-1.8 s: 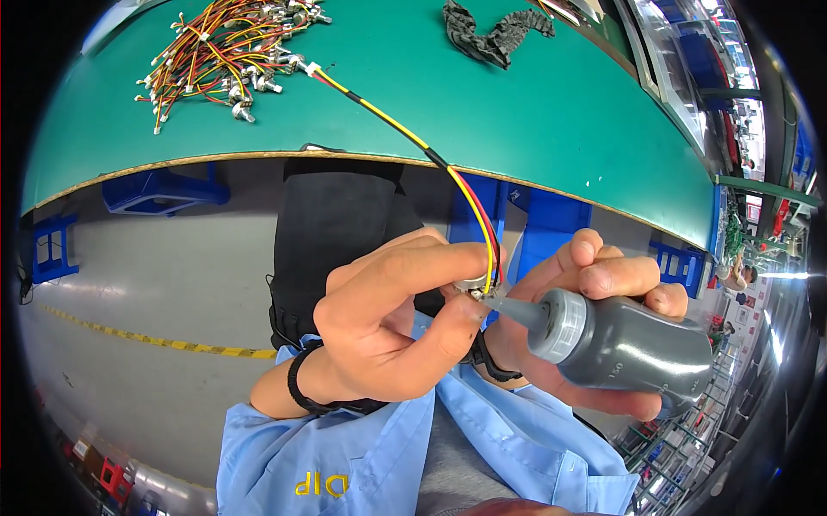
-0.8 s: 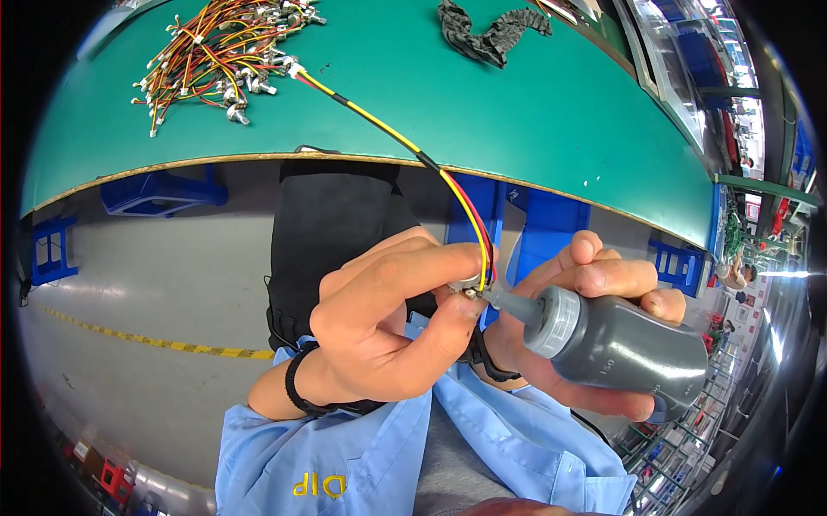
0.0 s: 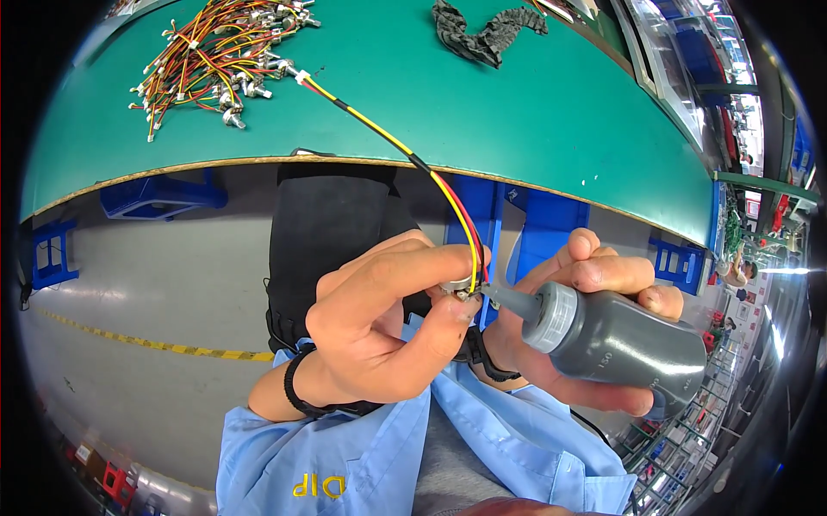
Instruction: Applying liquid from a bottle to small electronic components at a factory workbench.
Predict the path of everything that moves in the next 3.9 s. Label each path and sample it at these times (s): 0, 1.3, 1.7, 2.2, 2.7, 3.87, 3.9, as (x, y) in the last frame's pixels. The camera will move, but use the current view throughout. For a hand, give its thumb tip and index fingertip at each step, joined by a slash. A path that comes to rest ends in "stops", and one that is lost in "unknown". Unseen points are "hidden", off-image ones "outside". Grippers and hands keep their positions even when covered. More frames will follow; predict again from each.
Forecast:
dark gray squeeze bottle: (616, 341) (645, 195) (647, 156) (643, 139) (640, 142) (599, 127) (599, 127)
potentiometer with red, yellow and black wires: (465, 281) (458, 241) outside outside outside hidden hidden
left hand: (456, 300)/(460, 260) (441, 258)/(467, 184) outside outside outside (322, 295)/(193, 289) (319, 293)/(194, 292)
right hand: (648, 427)/(664, 298) (665, 209)/(636, 174) (653, 170)/(628, 142) (644, 161)/(613, 135) (645, 160)/(615, 134) (624, 185)/(581, 156) (621, 201)/(576, 166)

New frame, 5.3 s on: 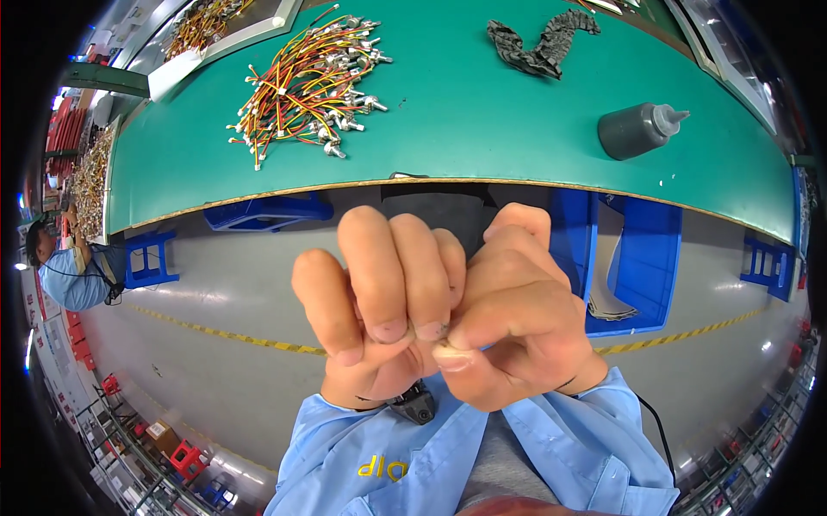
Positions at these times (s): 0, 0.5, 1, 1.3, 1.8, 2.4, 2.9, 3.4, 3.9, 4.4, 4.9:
left hand: (409, 339)/(352, 361) (384, 343)/(354, 360) (379, 378)/(391, 387) (386, 376)/(390, 383) (400, 367)/(392, 373) (417, 316)/(334, 308) (452, 334)/(364, 293) (479, 330)/(396, 295) (500, 327)/(416, 294) (507, 325)/(433, 295) (505, 334)/(445, 283)
right hand: (436, 329)/(454, 326) (442, 328)/(472, 309) (465, 338)/(491, 325) (477, 334)/(500, 327) (485, 338)/(509, 326) (559, 236)/(574, 243) (529, 265)/(543, 246) (502, 290)/(506, 276) (531, 289)/(523, 272) (534, 284)/(531, 266) (524, 293)/(538, 272)

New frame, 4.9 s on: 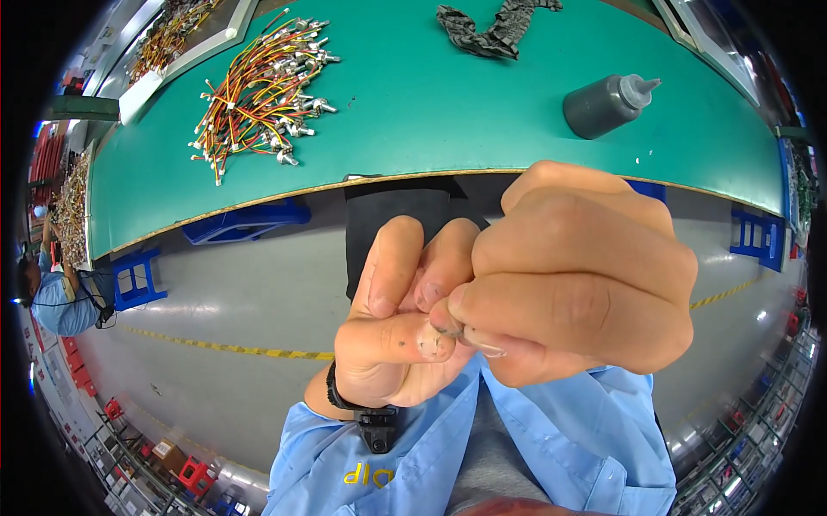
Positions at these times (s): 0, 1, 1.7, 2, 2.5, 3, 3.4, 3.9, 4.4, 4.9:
dark gray squeeze bottle: (603, 106) (603, 106) (603, 106) (603, 106) (603, 106) (603, 106) (689, 87) (756, 134) (767, 131) (703, 218)
potentiometer with red, yellow and black wires: hidden hidden hidden hidden hidden outside (361, 81) (400, 127) (397, 124) (454, 190)
left hand: (451, 345)/(385, 293) (475, 340)/(411, 305) (461, 292)/(413, 284) (274, 112)/(279, 94) (301, 48)/(307, 39) unknown
right hand: (459, 304)/(469, 282) (505, 301)/(516, 282) (517, 226)/(518, 225) (559, 207)/(553, 209) (595, 175)/(519, 142) (629, 130)/(551, 62) (639, 114)/(599, 76) (681, 146)/(625, 111) (689, 158)/(624, 118) (648, 260)/(590, 149)

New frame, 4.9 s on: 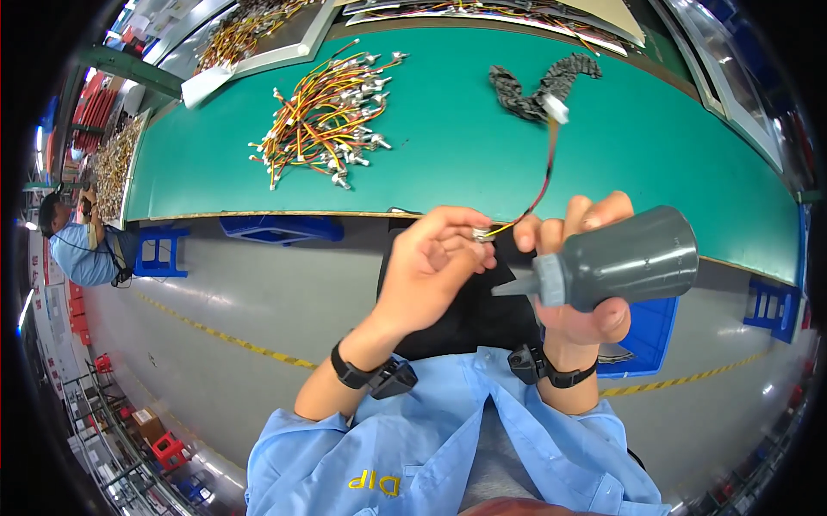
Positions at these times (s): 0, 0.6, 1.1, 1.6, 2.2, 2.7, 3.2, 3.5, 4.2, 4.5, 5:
dark gray squeeze bottle: (616, 261) (608, 287) (597, 364) (602, 369) (604, 366) (612, 360) (611, 353) (614, 352) (690, 274) (673, 216) (664, 136)
potentiometer with red, yellow and black wires: (482, 235) (445, 274) (452, 319) (471, 324) (475, 321) (478, 320) (473, 321) (469, 319) (463, 319) (468, 291) outside
left hand: (479, 246)/(485, 220) (440, 289)/(450, 257) (448, 340)/(440, 298) (470, 352)/(459, 305) (478, 346)/(465, 298) (480, 349)/(467, 301) (472, 347)/(460, 299) (468, 343)/(458, 299) (457, 343)/(458, 299) (458, 308)/(470, 262) outside
right hand: (628, 308)/(595, 214) (650, 376)/(600, 219) (575, 471)/(597, 293) (591, 470)/(601, 308) (589, 464)/(612, 303) (591, 455)/(621, 298) (590, 450)/(618, 298) (593, 452)/(616, 300) (727, 317)/(682, 236) (709, 215)/(665, 196) (692, 140)/(655, 121)

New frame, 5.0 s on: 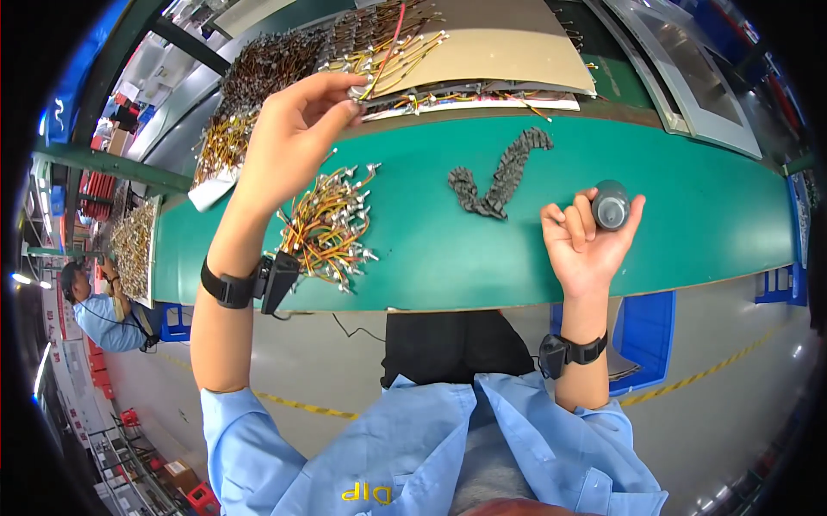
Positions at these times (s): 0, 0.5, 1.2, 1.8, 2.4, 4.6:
dark gray squeeze bottle: (610, 206) (603, 201) (617, 206) (651, 299) (632, 303) (676, 232)
potentiometer with red, yellow and black wires: (359, 92) (458, 177) (463, 229) (490, 258) (496, 280) (481, 259)
left hand: (358, 114)/(369, 89) (447, 186)/(467, 162) (464, 248)/(465, 212) (489, 286)/(461, 232) (486, 318)/(466, 261) (477, 273)/(470, 233)
right hand: (642, 199)/(598, 198) (638, 199)/(586, 191) (657, 210)/(598, 191) (692, 369)/(652, 220) (630, 420)/(642, 245) (716, 245)/(671, 209)

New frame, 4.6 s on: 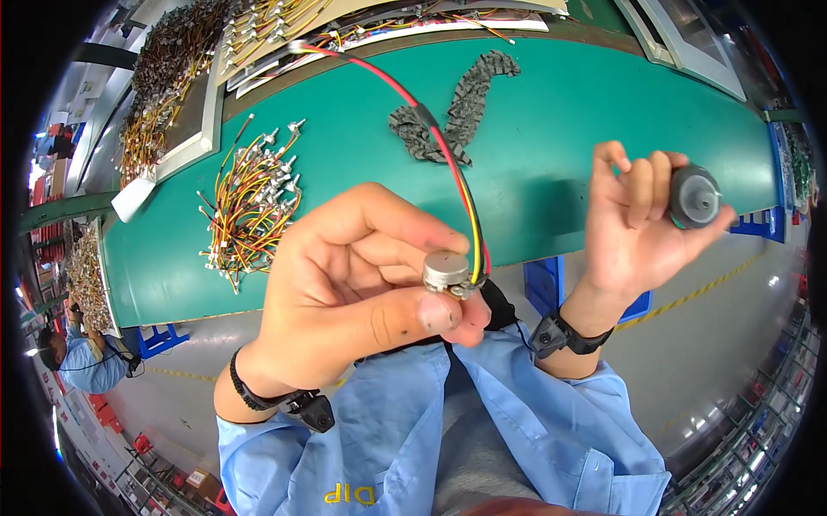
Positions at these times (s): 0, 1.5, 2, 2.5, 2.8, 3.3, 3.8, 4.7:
dark gray squeeze bottle: (693, 196) (685, 269) (682, 273) (681, 271) (682, 273) (668, 214) (647, 190) (651, 196)
potentiometer with red, yellow and black wires: (452, 272) (534, 209) (526, 207) (525, 209) (522, 210) (485, 170) outside outside
left hand: (450, 302)/(431, 228) (529, 236)/(518, 182) (521, 234)/(509, 183) (519, 234)/(507, 183) (517, 235)/(504, 184) (472, 190)/(487, 135) outside outside
right hand: (735, 217)/(692, 170) (724, 311)/(686, 226) (723, 316)/(681, 228) (722, 314)/(678, 225) (723, 315)/(682, 229) (704, 244)/(663, 190) (674, 204)/(634, 169) (676, 210)/(641, 173)

